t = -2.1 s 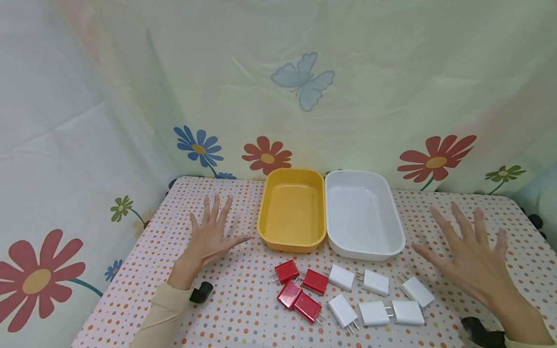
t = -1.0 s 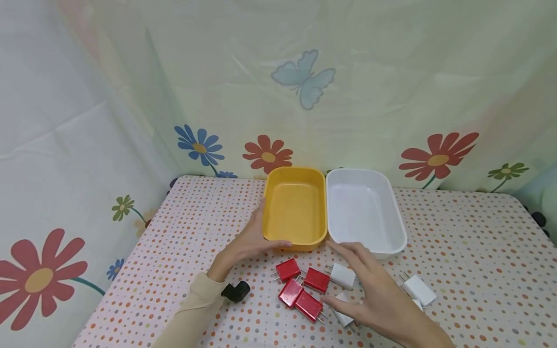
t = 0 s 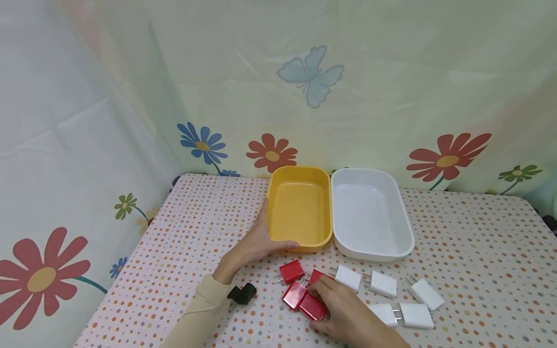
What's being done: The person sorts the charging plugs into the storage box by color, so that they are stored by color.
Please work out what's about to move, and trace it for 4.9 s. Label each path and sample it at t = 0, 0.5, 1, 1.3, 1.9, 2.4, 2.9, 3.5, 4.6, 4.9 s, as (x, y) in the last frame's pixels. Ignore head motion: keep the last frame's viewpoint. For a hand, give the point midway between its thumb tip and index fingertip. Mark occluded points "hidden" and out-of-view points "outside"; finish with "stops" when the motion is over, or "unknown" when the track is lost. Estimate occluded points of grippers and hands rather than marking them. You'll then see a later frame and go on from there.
red charging plug: (313, 308) (314, 309) (322, 274) (321, 231) (305, 221) (306, 228) stops
right hand: (319, 310) (323, 310) (328, 274) (328, 232) (314, 224) (315, 229) (318, 229) (315, 229) (326, 277) (325, 283)

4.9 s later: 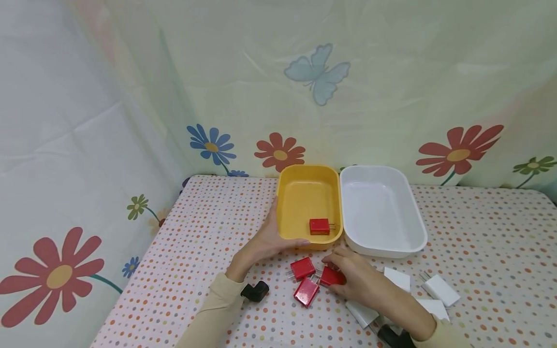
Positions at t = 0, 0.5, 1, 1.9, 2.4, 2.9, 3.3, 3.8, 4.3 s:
red charging plug: (332, 277) (329, 277) (331, 275) (315, 214) (299, 221) (293, 224) stops
right hand: (336, 280) (338, 282) (337, 278) (321, 217) (307, 223) (302, 225) (300, 224) (299, 223) (300, 219)

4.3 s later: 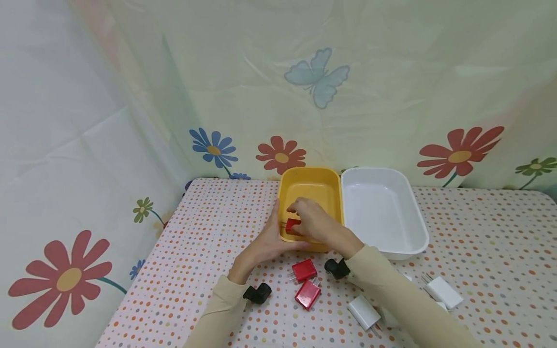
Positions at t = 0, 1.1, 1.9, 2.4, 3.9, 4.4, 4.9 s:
red charging plug: (307, 295) (307, 295) (305, 297) (307, 298) (323, 240) (312, 200) (316, 206)
right hand: (301, 221) (311, 278) (313, 302) (316, 302) (328, 248) (320, 203) (324, 208)

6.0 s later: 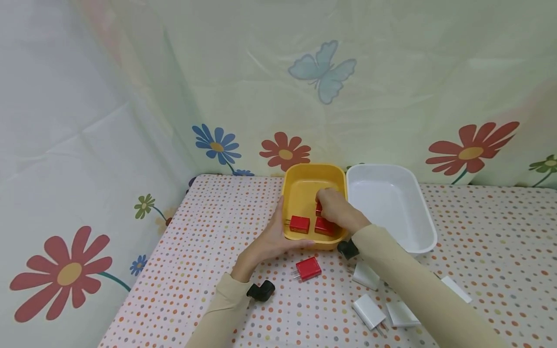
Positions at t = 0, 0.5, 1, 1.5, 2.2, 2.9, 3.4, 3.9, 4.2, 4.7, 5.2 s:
red charging plug: (308, 269) (308, 269) (308, 269) (308, 269) (304, 273) (304, 274) (305, 277) (306, 279) (306, 280) (306, 280) (324, 267)
right hand: (330, 209) (329, 204) (318, 207) (317, 243) (316, 275) (317, 274) (317, 277) (315, 282) (316, 282) (316, 283) (327, 271)

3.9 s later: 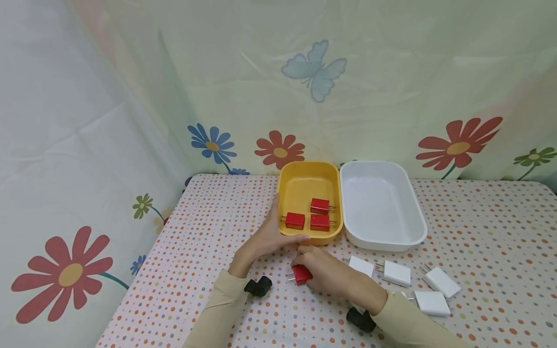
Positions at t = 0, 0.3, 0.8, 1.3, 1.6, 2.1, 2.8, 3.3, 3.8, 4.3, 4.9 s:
red charging plug: (302, 274) (302, 274) (301, 274) (319, 261) (325, 226) (311, 198) (300, 197) (296, 200) (293, 203) stops
right hand: (311, 277) (311, 276) (312, 277) (321, 265) (329, 230) (318, 201) (308, 198) (306, 202) (303, 204) (303, 203) (328, 214)

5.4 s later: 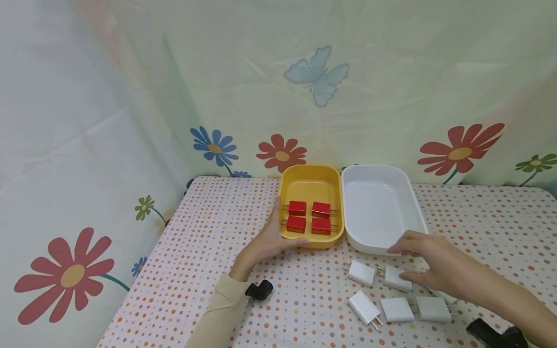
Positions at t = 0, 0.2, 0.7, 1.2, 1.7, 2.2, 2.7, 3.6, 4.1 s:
white charging plug: (433, 309) (433, 309) (431, 310) (432, 313) (446, 285) (415, 216) (386, 224) (386, 230) (391, 229)
right hand: (405, 266) (423, 291) (432, 313) (434, 319) (446, 286) (415, 222) (392, 226) stops

